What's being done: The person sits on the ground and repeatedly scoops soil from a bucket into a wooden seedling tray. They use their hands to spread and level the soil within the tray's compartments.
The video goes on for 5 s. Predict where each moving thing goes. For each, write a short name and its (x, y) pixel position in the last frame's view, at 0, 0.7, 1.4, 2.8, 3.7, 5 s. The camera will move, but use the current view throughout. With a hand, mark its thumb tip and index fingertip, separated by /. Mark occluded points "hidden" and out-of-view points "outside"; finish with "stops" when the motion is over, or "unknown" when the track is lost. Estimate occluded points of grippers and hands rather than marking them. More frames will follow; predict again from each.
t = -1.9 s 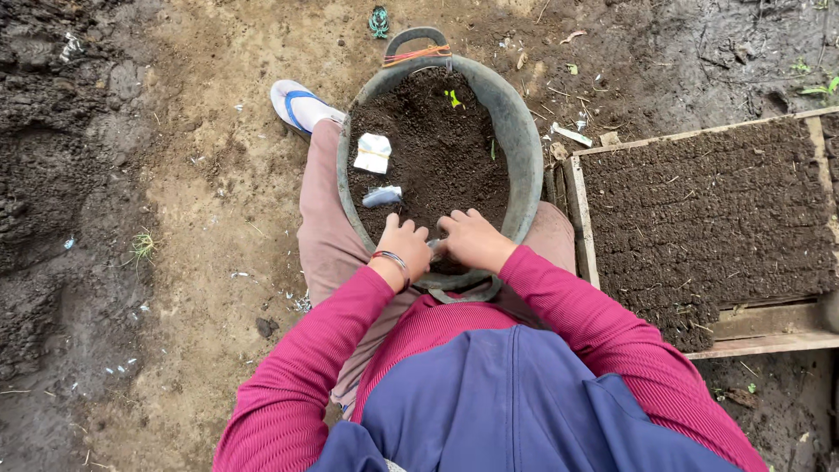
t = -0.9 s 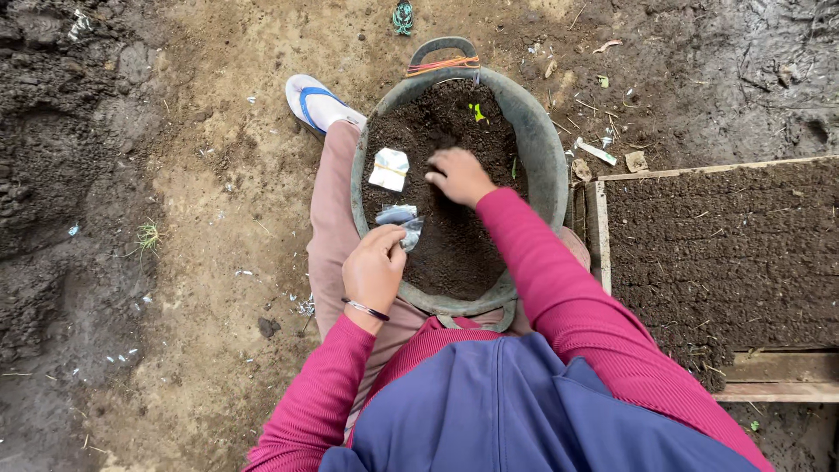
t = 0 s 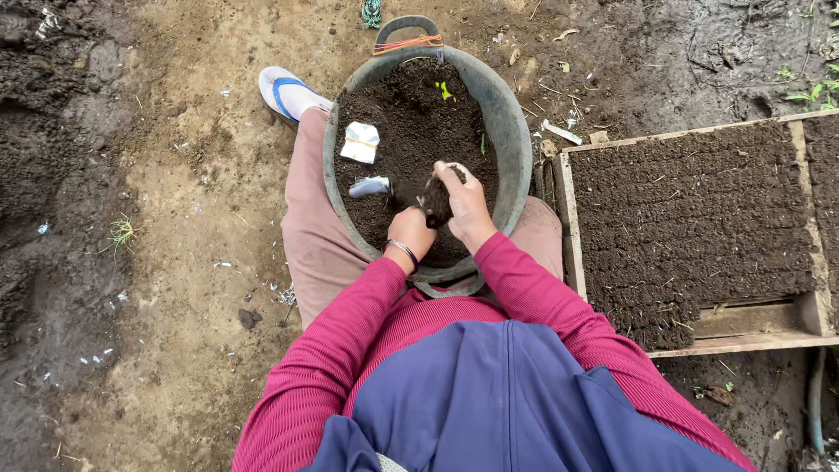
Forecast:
small clear plastic seedling bag: (425, 210) (425, 225) (605, 229) hidden hidden hidden
small clear plastic seedling bag: hidden hidden (447, 235) (449, 230) (409, 212) (419, 214)
left hand: (430, 222)/(429, 223) (430, 235)/(433, 218) (441, 225)/(436, 223) (445, 214)/(444, 202) (403, 211)/(409, 205) (422, 226)/(423, 210)
right hand: (436, 165)/(436, 169) (440, 251)/(437, 205) (601, 240)/(609, 220) (448, 214)/(451, 210) (440, 204)/(440, 187) (443, 217)/(426, 193)

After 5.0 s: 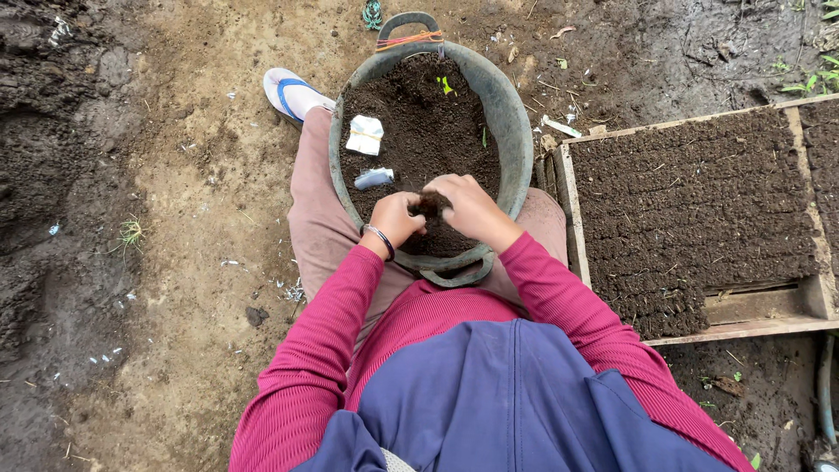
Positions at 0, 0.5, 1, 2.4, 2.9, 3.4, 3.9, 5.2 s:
small clear plastic seedling bag: (419, 210) (406, 221) (425, 215) (718, 292) hidden hidden hidden hidden
small clear plastic seedling bag: hidden hidden hidden (410, 205) (447, 227) (424, 231) (414, 200) (437, 218)
left hand: (422, 220)/(423, 205) (422, 230)/(422, 217) (437, 228)/(431, 208) (399, 199)/(399, 192) (440, 219)/(441, 207) (425, 214)/(420, 213) (401, 201)/(407, 203) (443, 231)/(438, 217)
right hand: (442, 209)/(425, 187) (434, 191)/(434, 186) (430, 167)/(424, 185) (712, 298)/(709, 300) (446, 227)/(444, 199) (435, 231)/(432, 223) (437, 203)/(417, 199) (434, 185)/(429, 203)

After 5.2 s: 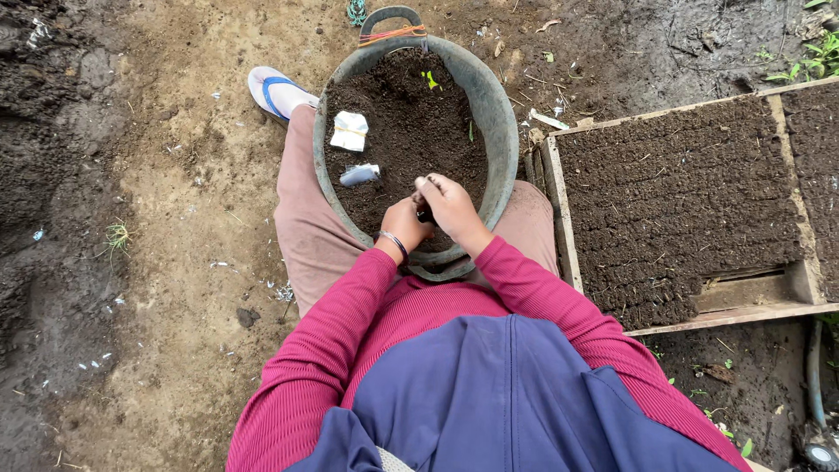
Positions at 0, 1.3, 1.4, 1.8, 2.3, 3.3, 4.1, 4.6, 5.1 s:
small clear plastic seedling bag: (423, 214) (750, 291) (731, 294) hidden hidden hidden hidden hidden hidden
small clear plastic seedling bag: hidden (421, 217) (424, 212) (428, 217) (444, 206) (396, 197) (417, 208) (413, 206) (410, 215)
left hand: (431, 226)/(426, 213) (423, 203)/(418, 204) (424, 201)/(417, 203) (425, 204)/(426, 200) (444, 194)/(441, 180) (385, 198)/(393, 194) (419, 221)/(411, 211) (409, 211)/(418, 197) (417, 224)/(416, 213)
right hand: (419, 180)/(415, 198) (743, 301)/(754, 292) (727, 302)/(738, 295) (725, 292)/(714, 293) (446, 192)/(447, 194) (430, 182)/(421, 166) (424, 150)/(418, 168) (428, 207)/(425, 204) (408, 222)/(412, 209)

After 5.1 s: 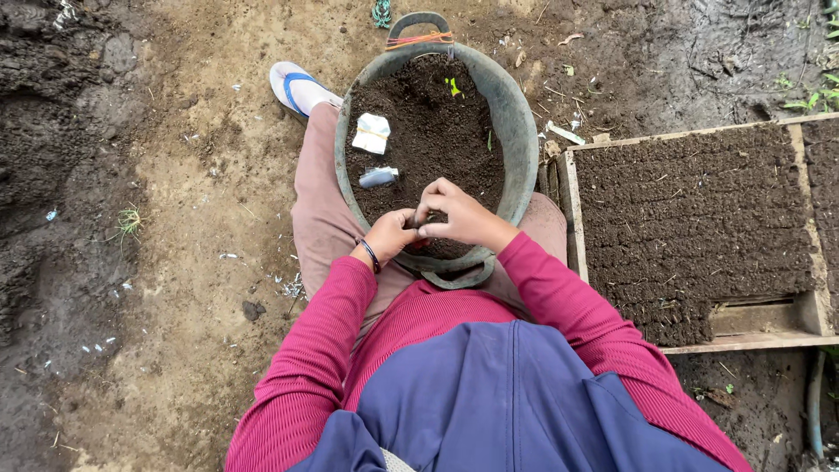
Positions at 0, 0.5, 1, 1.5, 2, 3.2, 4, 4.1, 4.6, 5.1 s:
small clear plastic seedling bag: (422, 226) (422, 222) (424, 214) (496, 199) (755, 313) hidden hidden hidden hidden hidden
small clear plastic seedling bag: hidden hidden hidden hidden (388, 180) (426, 230) (405, 191) (414, 195) (423, 207) (436, 216)
left hand: (428, 234)/(428, 222) (431, 234)/(431, 224) (438, 226)/(435, 205) (378, 181)/(381, 175) (371, 178)/(373, 165) (428, 216)/(416, 212) (395, 192)/(403, 186) (404, 199)/(412, 192) (438, 229)/(435, 225) (444, 229)/(434, 221)
right hand: (421, 233)/(425, 220) (450, 231)/(446, 223) (429, 177)/(426, 172) (488, 212)/(492, 191) (748, 320)/(762, 319) (430, 209)/(429, 210) (410, 218)/(417, 198) (419, 246)/(423, 224) (436, 171)/(441, 173) (430, 186)/(431, 202)

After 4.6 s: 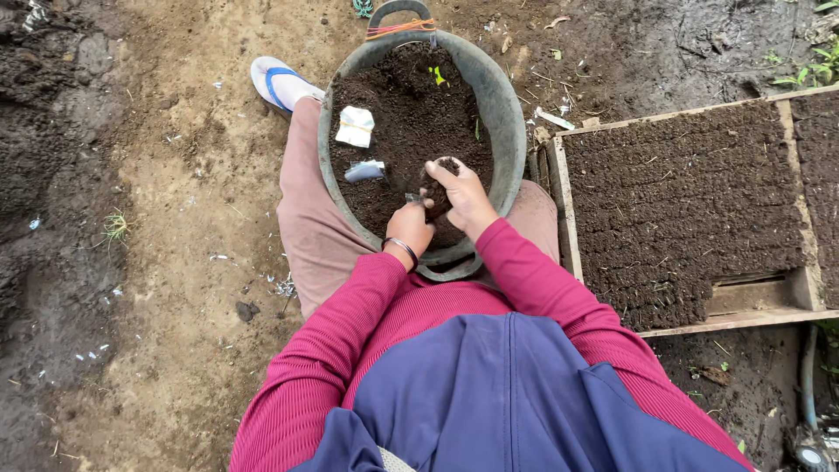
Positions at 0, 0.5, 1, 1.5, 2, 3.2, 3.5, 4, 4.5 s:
small clear plastic seedling bag: (414, 201) (427, 210) (424, 224) (541, 188) (760, 305) hidden hidden hidden hidden
small clear plastic seedling bag: hidden hidden hidden (434, 215) (430, 205) (463, 202) (439, 211) (418, 210) (397, 195)
left hand: (430, 222)/(428, 218) (436, 222)/(426, 215) (393, 213)/(397, 203) (424, 218)/(422, 209) (421, 203)/(418, 204) (454, 203)/(453, 193) (432, 205)/(430, 197) (413, 205)/(409, 209) (389, 198)/(396, 190)
right hand: (425, 164)/(431, 166) (420, 179)/(422, 196) (424, 237)/(421, 220) (536, 199)/(536, 177) (750, 311)/(762, 306) (481, 209)/(483, 170) (439, 201)/(437, 192) (421, 217)/(419, 217) (401, 220)/(411, 207)

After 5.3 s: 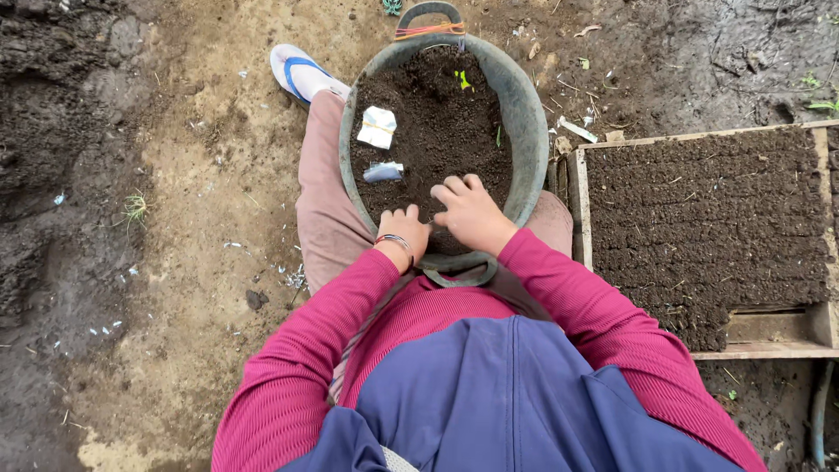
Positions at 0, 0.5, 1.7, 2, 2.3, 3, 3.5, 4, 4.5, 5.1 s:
small clear plastic seedling bag: (431, 227) hidden (439, 214) (440, 212) (435, 214) (581, 225) (767, 308) hidden hidden hidden
small clear plastic seedling bag: hidden hidden hidden hidden hidden hidden (406, 173) (441, 209) (430, 230) (414, 191)
left hand: (423, 235)/(425, 235) (425, 218)/(427, 220) (442, 227)/(436, 216) (448, 229)/(438, 207) (432, 219)/(441, 204) (392, 187)/(374, 179) (392, 167)/(391, 154) (439, 207)/(441, 194) (420, 209)/(421, 205) (413, 195)/(408, 195)
right hand: (437, 219)/(444, 220) (438, 238)/(440, 236) (463, 162)/(446, 181) (436, 182)/(433, 198) (441, 236)/(435, 185) (576, 235)/(583, 214) (761, 316)/(769, 307) (704, 232)/(714, 223) (431, 206)/(428, 201) (423, 214)/(424, 207)

